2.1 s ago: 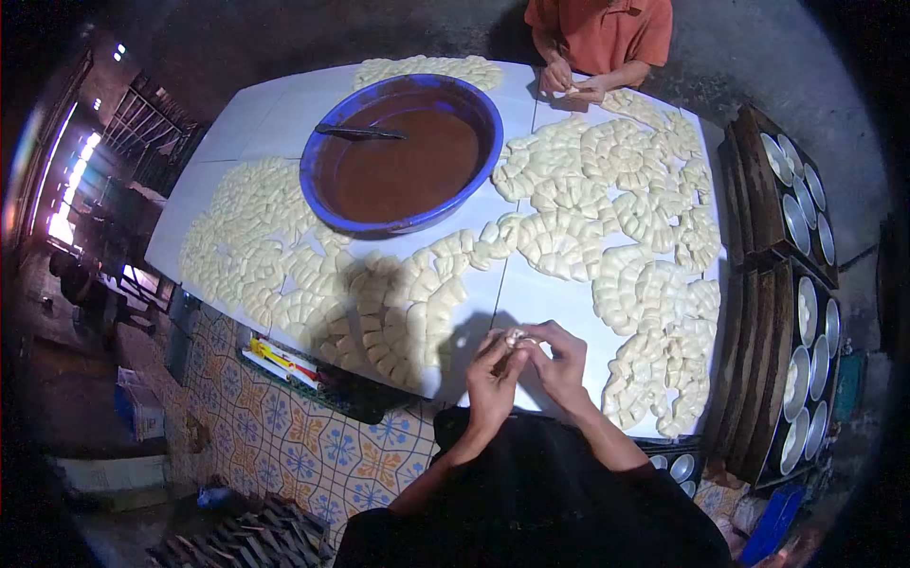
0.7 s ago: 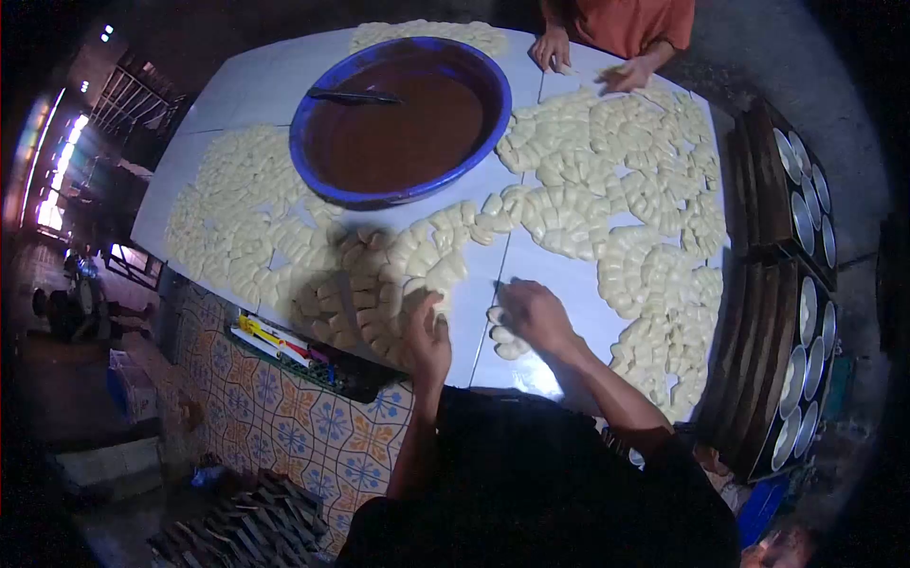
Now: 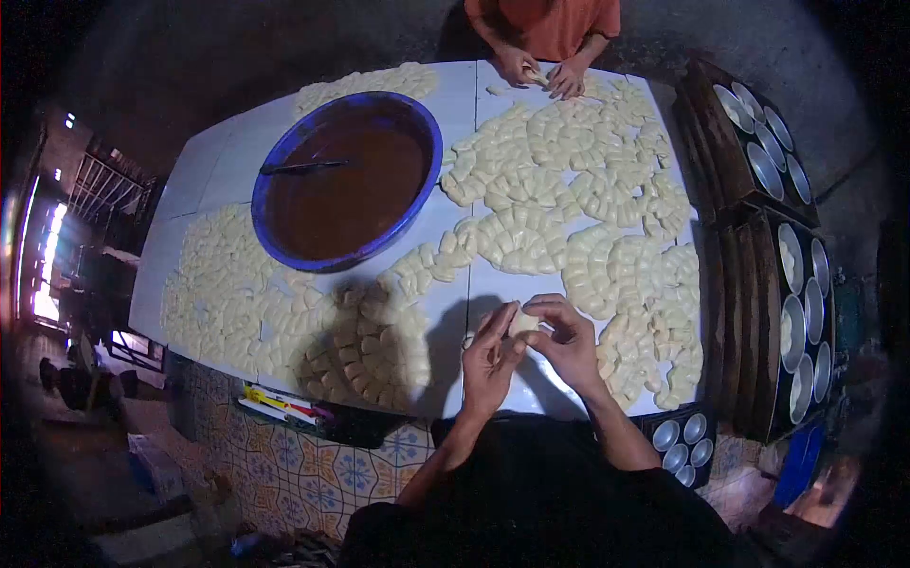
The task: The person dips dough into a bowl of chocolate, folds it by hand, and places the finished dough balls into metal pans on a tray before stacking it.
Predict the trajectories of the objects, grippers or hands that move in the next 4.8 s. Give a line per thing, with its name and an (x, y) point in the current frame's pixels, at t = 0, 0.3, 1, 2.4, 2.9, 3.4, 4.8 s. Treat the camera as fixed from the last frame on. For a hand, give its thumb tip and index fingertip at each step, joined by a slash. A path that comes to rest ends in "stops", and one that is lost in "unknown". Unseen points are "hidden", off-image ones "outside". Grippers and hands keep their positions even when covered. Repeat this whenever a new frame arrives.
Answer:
small dough piece: (522, 324) (503, 343) (388, 216) (493, 380) (473, 347) stops
small dough piece: hidden hidden hidden hidden (414, 325) (545, 310) (433, 235)
left hand: (521, 340)/(512, 307) (497, 347)/(498, 341) (379, 164)/(391, 197) (501, 385)/(473, 344) (422, 366)/(391, 343) (451, 339)/(425, 311) (366, 197)/(420, 220)
right hand: (525, 339)/(529, 310) (510, 315)/(498, 310) (513, 291)/(502, 261) (496, 381)/(480, 355) (442, 328)/(421, 307) (552, 335)/(555, 309) (496, 280)/(479, 268)

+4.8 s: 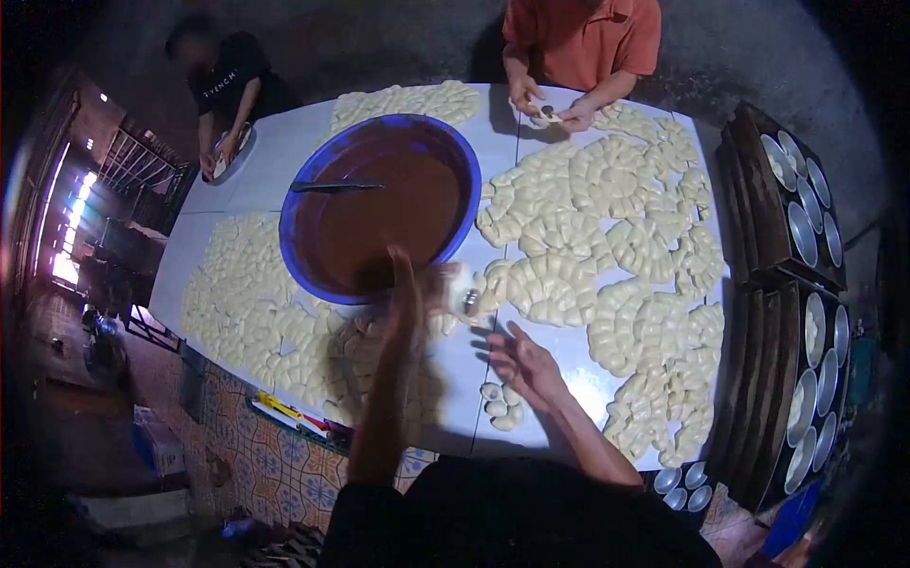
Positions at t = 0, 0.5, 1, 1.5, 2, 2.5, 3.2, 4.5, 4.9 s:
small dough piece: (464, 294) (494, 394) (477, 431) hidden hidden hidden hidden hidden hidden
bunch of filled dough balls: hidden hidden hidden (497, 431) (479, 410) (781, 481) (852, 411) hidden hidden
small dough piece: hidden hidden hidden hidden hidden hidden hidden (572, 413) (542, 420)
left hand: (397, 249)/(452, 269) (497, 404)/(495, 381) (480, 420)/(474, 416) (439, 424)/(422, 408) (462, 413)/(451, 396) (527, 415)/(528, 402) (529, 420)/(530, 411) (540, 446)/(525, 406) (474, 446)/(479, 420)
right hand: (521, 342)/(506, 324) (509, 395)/(502, 385) (479, 419)/(470, 394) (481, 418)/(438, 404) (476, 415)/(468, 399) (772, 484)/(790, 450) (840, 434)/(848, 417) (572, 418)/(576, 404) (640, 423)/(646, 402)

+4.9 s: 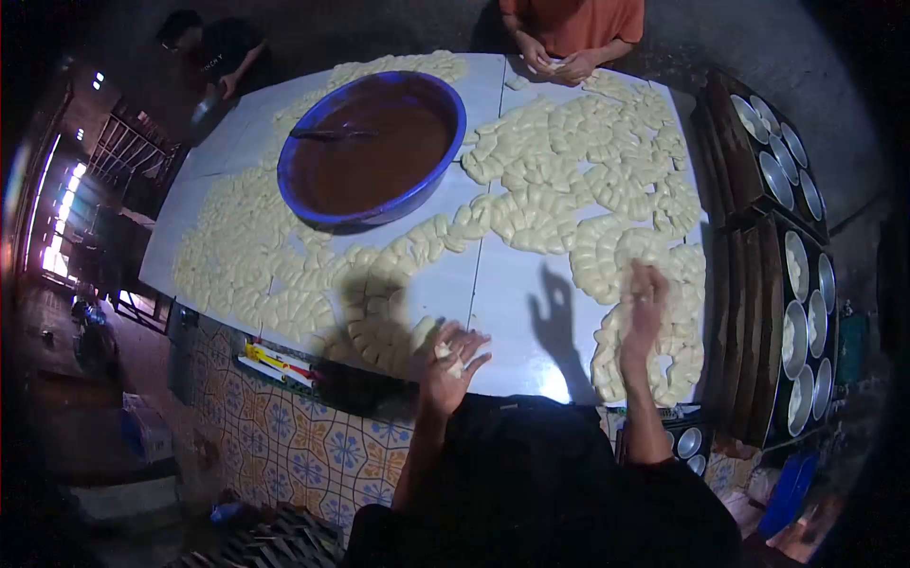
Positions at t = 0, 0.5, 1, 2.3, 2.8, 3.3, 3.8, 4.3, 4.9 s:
small dough piece: (531, 312) (493, 321) (510, 307) (493, 309) (511, 340) (507, 326) stops
small dough piece: hidden (562, 300) (562, 300) (562, 300) (562, 300) (562, 300) (527, 307) (525, 278) (422, 193)
left hand: (461, 352)/(466, 328) (474, 341)/(458, 313) (446, 303)/(494, 283) (490, 316)/(490, 296) (508, 332)/(503, 323) (488, 343)/(482, 321) (522, 322)/(515, 301) (441, 275)/(505, 263) (412, 158)/(426, 186)
right hand: (629, 315)/(632, 295) (492, 328)/(485, 308) (495, 310)/(486, 270) (506, 324)/(498, 305) (514, 330)/(509, 311) (527, 325)/(519, 310) (529, 316)/(525, 294) (512, 299)/(494, 254) (519, 268)/(512, 249)

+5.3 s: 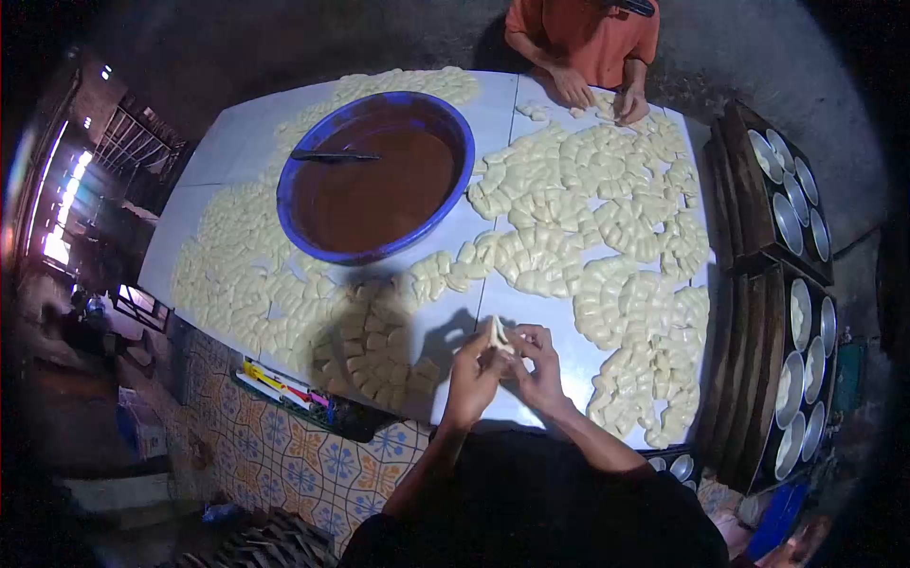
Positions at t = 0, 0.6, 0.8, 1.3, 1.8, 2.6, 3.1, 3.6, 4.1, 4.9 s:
small dough piece: (499, 338) (508, 389) (519, 384) (506, 352) stops
small dough piece: (424, 376) (424, 376) (424, 376) (423, 375) (423, 373) (512, 365) (409, 198) (478, 285) (504, 363) (502, 400)
left hand: (502, 351)/(500, 322) (511, 378)/(512, 385) (513, 380)/(507, 376) (442, 387)/(435, 373) (436, 408)/(402, 383) (502, 367)/(502, 355) (392, 186)/(411, 186) (413, 246)/(459, 256) (500, 366)/(499, 354) (499, 400)/(485, 359)
right hand: (515, 347)/(510, 332) (515, 391)/(510, 387) (520, 377)/(515, 364) (503, 370)/(496, 349) (451, 376)/(431, 358) (520, 345)/(497, 334) (528, 328)/(516, 278) (509, 306)/(492, 297) (511, 358)/(507, 343) (502, 406)/(487, 381)

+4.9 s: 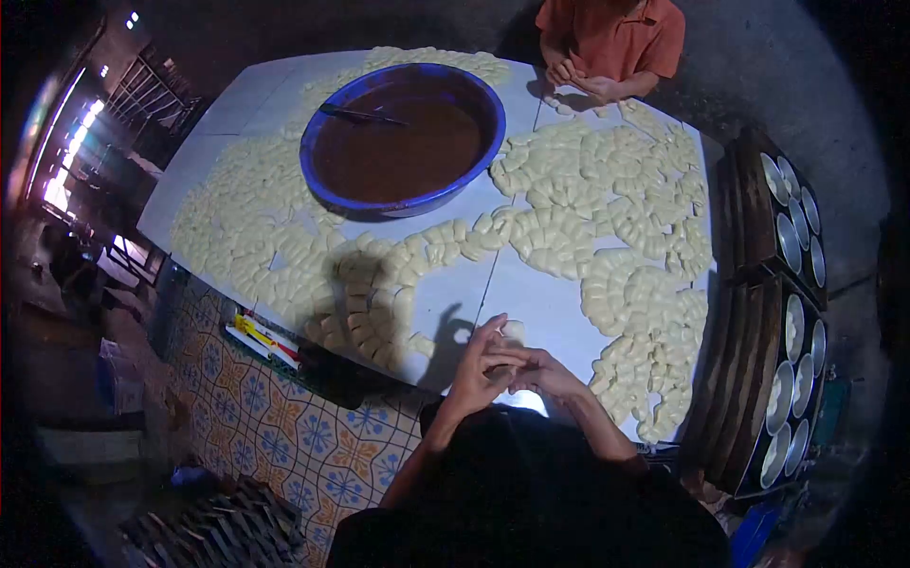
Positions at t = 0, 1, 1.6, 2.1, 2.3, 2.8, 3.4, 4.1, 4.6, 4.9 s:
small dough piece: (506, 371) hidden hidden (514, 315) (514, 315) (514, 315) (514, 315) hidden hidden hidden
small dough piece: (421, 345) (465, 346) (521, 295) (455, 168) (516, 222) (524, 315) (517, 386) (526, 366) (533, 351) (536, 342)
small dough piece: hidden hidden hidden hidden hidden hidden hidden (392, 305) (512, 347) (607, 335)
left hand: (507, 365)/(499, 320) (431, 355)/(432, 336) (467, 284)/(505, 277) (446, 128)/(453, 171) (460, 172)/(490, 209) (513, 322)/(515, 308) (515, 375)/(504, 349) (438, 356)/(408, 327) (494, 357)/(476, 299) (457, 335)/(457, 324)
right hand: (509, 373)/(495, 346) (480, 367)/(478, 357) (502, 317)/(496, 281) (531, 291)/(533, 261) (530, 272)/(518, 259) (530, 321)/(527, 305) (522, 383)/(511, 361) (396, 305)/(399, 292) (513, 334)/(505, 323) (610, 335)/(606, 323)

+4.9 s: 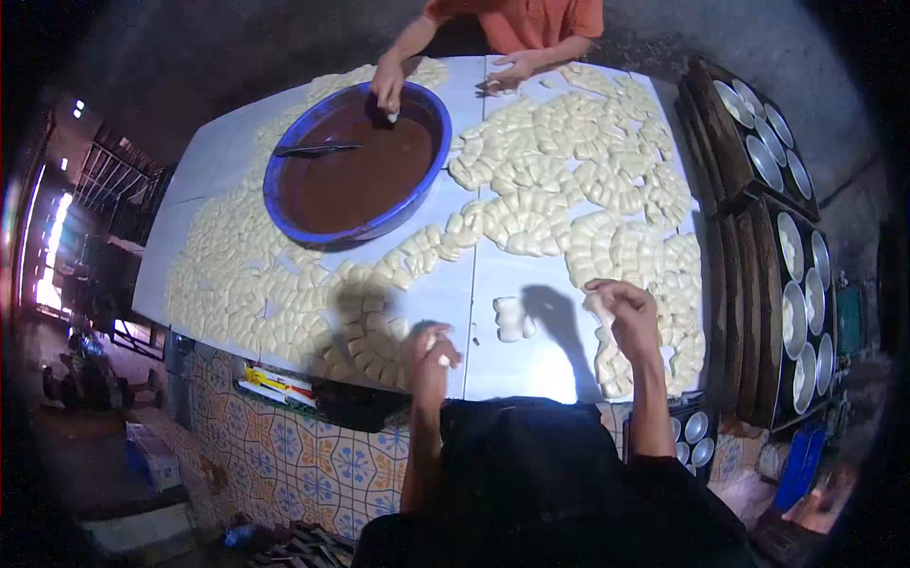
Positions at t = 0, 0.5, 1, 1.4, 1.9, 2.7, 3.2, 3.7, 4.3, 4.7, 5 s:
small dough piece: (597, 302) (524, 319) (506, 237) (410, 176) (499, 286) (526, 335) (524, 328) hidden hidden hidden hidden
small dough piece: hidden (425, 325) (425, 325) (425, 325) (425, 325) (425, 325) (421, 327) (442, 340) (403, 178) (430, 225) (477, 277)
left hand: (451, 337)/(449, 327) (517, 325)/(512, 311) (400, 242)/(482, 220) (406, 150)/(409, 176) (502, 296)/(496, 275) (495, 349)/(485, 340) (414, 376)/(416, 371) (440, 349)/(434, 338) (391, 154)/(394, 164) (397, 183)/(433, 204) (448, 269)/(465, 267)
right hand: (599, 302)/(592, 291) (524, 310)/(518, 298) (545, 292)/(510, 250) (526, 266)/(517, 242) (516, 300)/(511, 281) (530, 339)/(518, 316) (433, 334)/(423, 313) (441, 338)/(429, 325) (505, 265)/(478, 237) (488, 255)/(474, 245) (492, 288)/(487, 284)

